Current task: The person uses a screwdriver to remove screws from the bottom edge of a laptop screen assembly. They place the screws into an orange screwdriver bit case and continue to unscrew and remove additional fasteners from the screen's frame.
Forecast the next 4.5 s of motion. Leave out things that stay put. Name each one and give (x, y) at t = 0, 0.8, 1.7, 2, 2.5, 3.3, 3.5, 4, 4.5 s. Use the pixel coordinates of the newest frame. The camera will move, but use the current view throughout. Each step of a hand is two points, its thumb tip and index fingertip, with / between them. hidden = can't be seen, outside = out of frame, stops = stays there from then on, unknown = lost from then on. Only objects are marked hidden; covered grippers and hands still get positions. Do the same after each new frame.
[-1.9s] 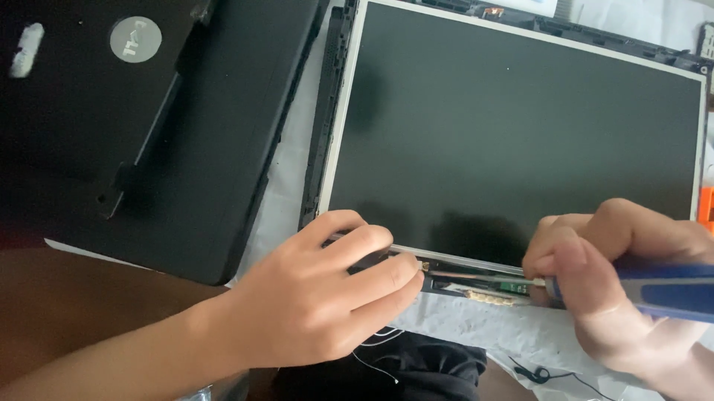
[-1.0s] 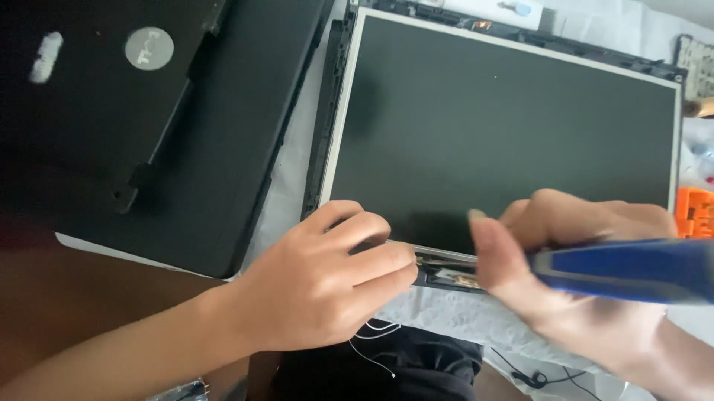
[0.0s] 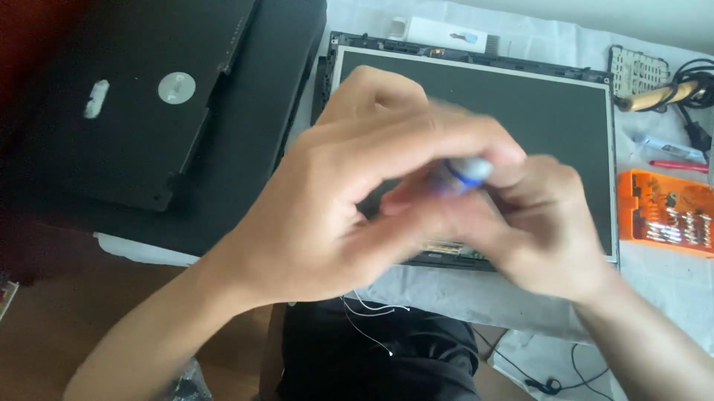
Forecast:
blue and grey screwdriver: (455, 178) (459, 198) (475, 193) (480, 192) (425, 211) (471, 173) (473, 177) (483, 171) (528, 204)
left hand: (483, 215)/(506, 163) (499, 197)/(533, 170) (494, 186)/(527, 151) (499, 188)/(539, 183) (501, 225)/(518, 200) (518, 182)/(537, 145) (486, 173)/(524, 146) (391, 185)/(398, 169) (383, 224)/(384, 236)
right hand: (457, 231)/(424, 207) (436, 212)/(477, 189) (423, 213)/(474, 183) (456, 221)/(479, 200) (423, 226)/(458, 201) (442, 205)/(475, 191) (451, 221)/(441, 173) (473, 202)/(455, 152) (512, 230)/(509, 200)

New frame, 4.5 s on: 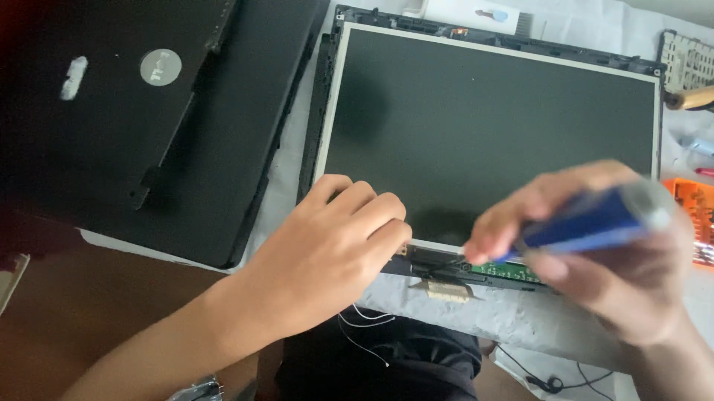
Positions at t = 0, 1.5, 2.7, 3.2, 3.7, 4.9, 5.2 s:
blue and grey screwdriver: (563, 228) (453, 268) (421, 278) (424, 278) (427, 279) (451, 303) (452, 298)
flat display cable with metal connector: (447, 290) (431, 309) (436, 297) (441, 300) (438, 299) (417, 312) (419, 311)
left hand: (387, 230)/(388, 244) (373, 235)/(368, 252) (384, 248)/(380, 248) (386, 255)/(380, 253) (380, 248)/(379, 255) (384, 236)/(384, 241) (380, 229)/(380, 243)
right hand: (540, 257)/(540, 221) (424, 268)/(427, 240) (430, 256)/(431, 252) (435, 253)/(419, 240) (436, 255)/(421, 242) (444, 322)/(429, 261) (457, 281)/(436, 258)

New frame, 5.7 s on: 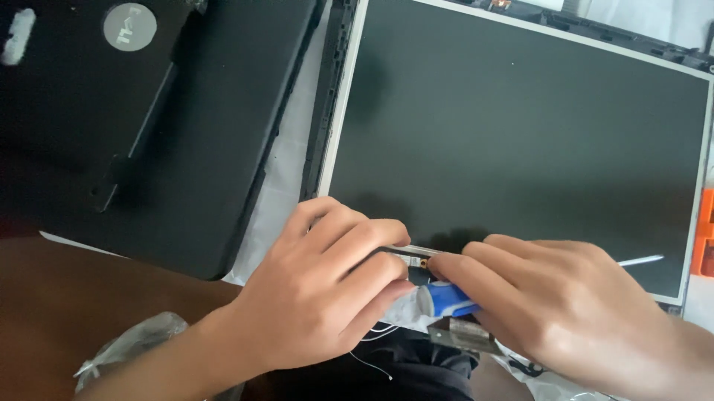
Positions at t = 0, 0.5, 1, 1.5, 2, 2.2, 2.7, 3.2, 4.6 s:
blue and grey screwdriver: (455, 297) (457, 286) (485, 279) outside outside outside outside outside outside
flat display cable with metal connector: (463, 333) (466, 335) (479, 319) (489, 296) stops
left hand: (408, 278)/(391, 278) (414, 277)/(396, 273) (398, 245)/(409, 238) (459, 212)/(464, 204) (495, 186)/(515, 176) (597, 217)/(600, 206) outside outside outside/(693, 224)
right hand: (464, 281)/(444, 268) (463, 285)/(445, 267) (480, 284)/(464, 255) outside outside/(702, 225) outside outside/(713, 244) outside/(706, 225) outside

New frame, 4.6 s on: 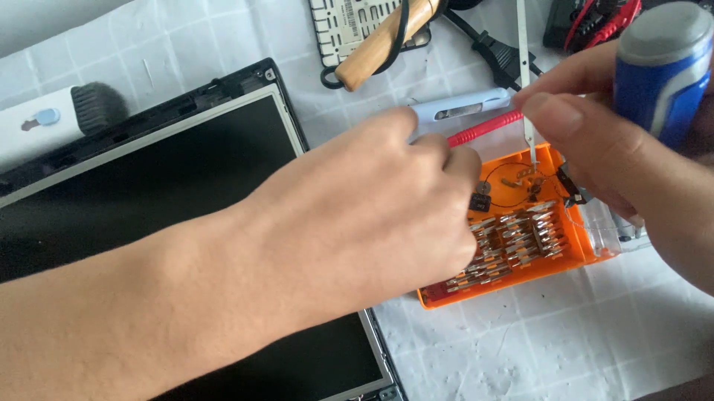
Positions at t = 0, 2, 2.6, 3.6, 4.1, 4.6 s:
blue and grey screwdriver: (658, 89) hidden outside outside outside outside
left hand: (410, 198)/(390, 239) outside outside outside outside outside
right hand: (555, 106)/(527, 111) (511, 135)/(473, 138) outside outside outside outside

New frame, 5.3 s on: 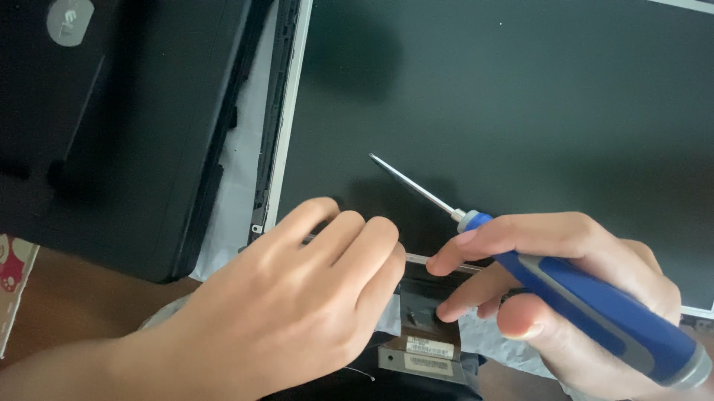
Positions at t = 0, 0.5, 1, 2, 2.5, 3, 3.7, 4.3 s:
blue and grey screwdriver: (535, 270) (534, 268) (536, 272) (535, 271) (536, 273) (539, 273) (538, 273) (522, 253)
flat display cable with metal connector: (428, 348) (427, 347) (430, 350) (430, 348) (431, 351) (433, 349) (432, 351) (444, 328)
left hand: (374, 261)/(367, 259) (382, 275)/(374, 260) (388, 270)/(364, 263) (379, 269)/(379, 268) (387, 274)/(378, 260) (387, 264)/(379, 259) (381, 258)/(378, 256) (386, 267)/(362, 273)
right hand: (505, 318)/(471, 247) (501, 312)/(469, 246) (498, 315)/(475, 249) (498, 315)/(471, 247) (496, 314)/(471, 248) (499, 316)/(473, 248) (496, 316)/(473, 246) (476, 284)/(467, 238)

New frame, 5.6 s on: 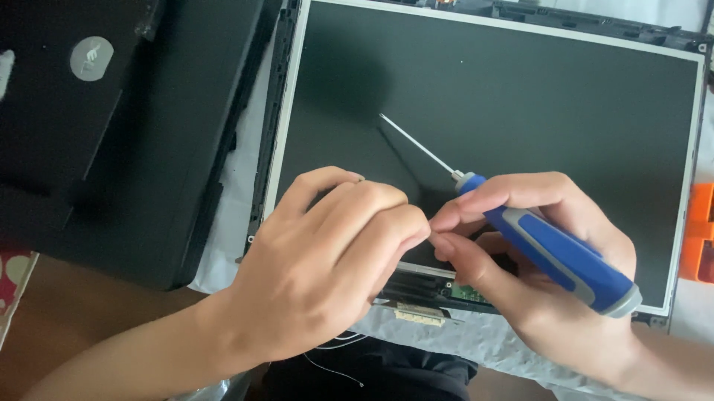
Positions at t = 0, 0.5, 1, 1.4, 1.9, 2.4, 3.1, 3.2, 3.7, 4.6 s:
blue and grey screwdriver: (519, 223) (516, 216) (508, 226) (506, 225) (504, 231) (486, 237) (447, 256) (448, 257) (455, 260) (514, 271)
flat display cable with metal connector: (419, 312) (419, 312) (419, 312) (419, 312) (419, 312) (419, 312) (404, 351) (413, 352) (404, 349) (416, 316)
left hand: (387, 213)/(411, 231) (410, 214)/(422, 219) (397, 219)/(411, 234) (394, 216)/(405, 240) (397, 214)/(409, 244) (373, 222)/(383, 259) (408, 327)/(358, 323) (398, 327)/(369, 314) (378, 309)/(354, 312) (363, 327)/(365, 299)
right hand: (442, 249)/(464, 209) (441, 244)/(465, 202) (438, 240)/(455, 210) (437, 237)/(454, 212) (435, 240)/(452, 216) (413, 272)/(439, 218) (396, 324)/(409, 242) (399, 322)/(411, 241) (398, 336)/(413, 247) (556, 258)/(494, 247)

